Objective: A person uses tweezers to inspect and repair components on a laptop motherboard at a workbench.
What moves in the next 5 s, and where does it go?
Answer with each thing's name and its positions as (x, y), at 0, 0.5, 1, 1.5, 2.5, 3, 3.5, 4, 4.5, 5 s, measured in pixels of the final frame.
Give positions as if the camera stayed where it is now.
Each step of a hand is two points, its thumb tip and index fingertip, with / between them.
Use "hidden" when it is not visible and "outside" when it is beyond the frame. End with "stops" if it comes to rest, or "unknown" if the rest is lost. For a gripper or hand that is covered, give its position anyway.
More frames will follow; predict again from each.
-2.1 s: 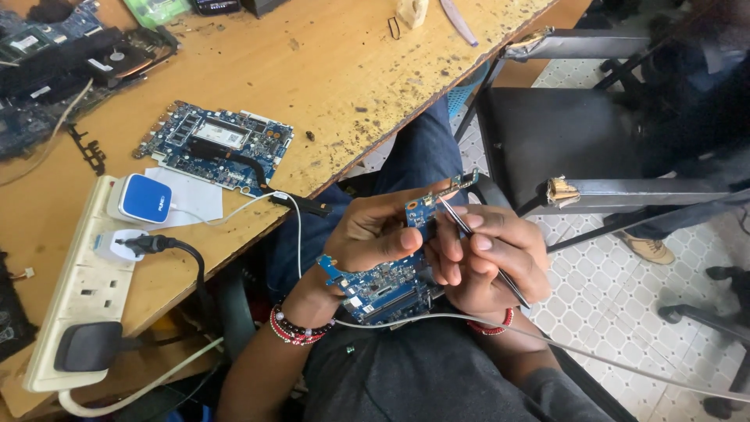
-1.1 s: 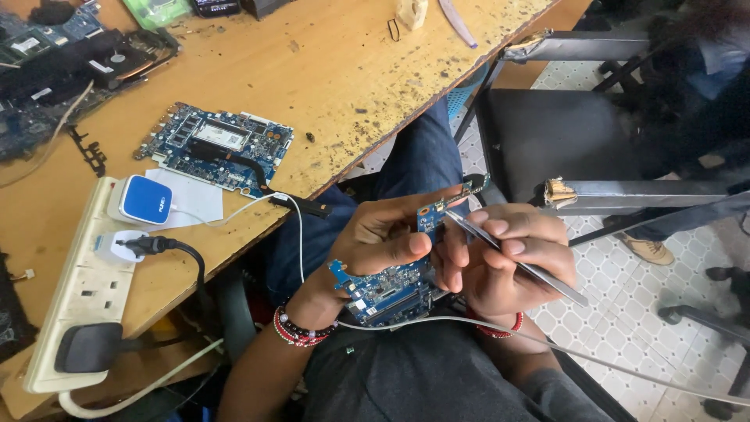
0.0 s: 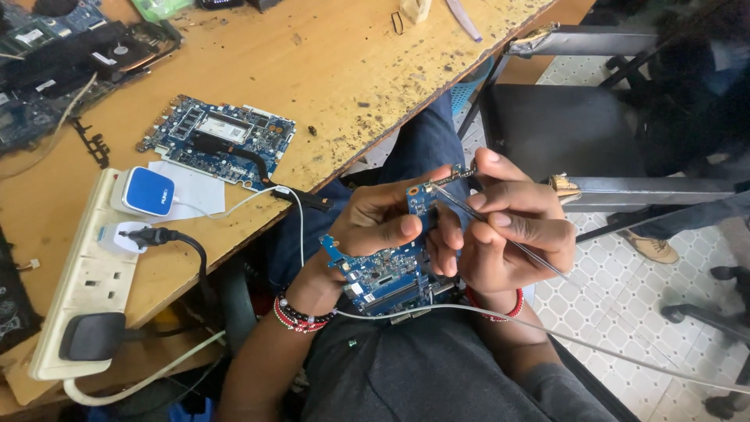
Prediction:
long metal tweezers: (506, 236) (505, 229) (552, 204) (551, 208) (543, 219) (542, 216) (544, 218) (542, 219) stops
left hand: (417, 230)/(444, 171) (421, 229)/(449, 173) (420, 226)/(448, 168) (424, 232)/(457, 174) stops
right hand: (487, 228)/(500, 225) (489, 226)/(501, 221) (505, 196)/(516, 191) (498, 201)/(510, 194) (516, 221)/(528, 207) stops

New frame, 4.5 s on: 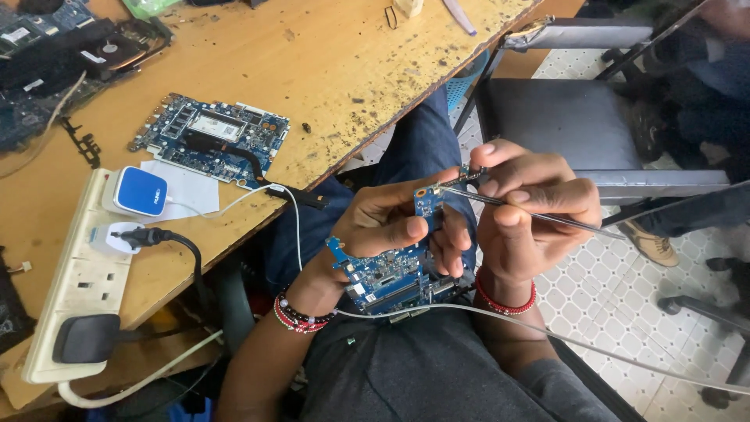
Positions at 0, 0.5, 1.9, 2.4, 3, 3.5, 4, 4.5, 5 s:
long metal tweezers: (533, 213) (532, 210) (556, 208) (554, 211) (558, 213) (555, 211) (550, 208) (557, 205) (557, 198)
right hand: (509, 216)/(521, 205) (511, 213)/(522, 203) (535, 201)/(550, 194) (533, 207)/(546, 198) (542, 215)/(554, 204) (534, 211)/(549, 201) (537, 207)/(551, 199) (537, 202)/(553, 195) (537, 198)/(552, 188)

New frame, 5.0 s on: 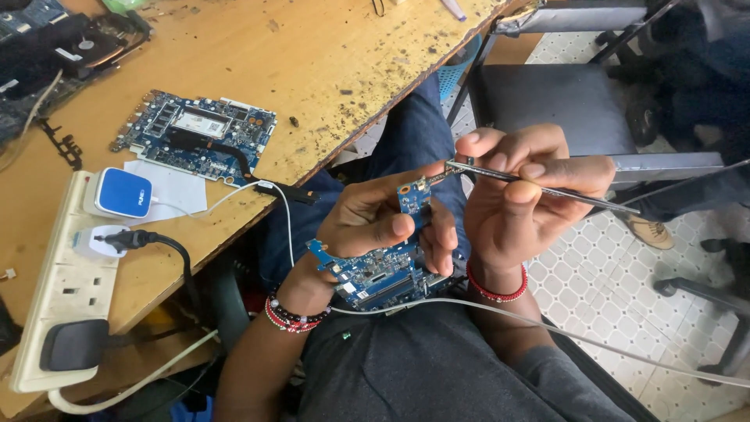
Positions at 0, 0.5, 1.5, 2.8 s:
long metal tweezers: (544, 188) (540, 195) (534, 199) (525, 202)
right hand: (524, 189)/(539, 178) (519, 199)/(531, 187) (512, 198)/(523, 189) (507, 204)/(518, 194)

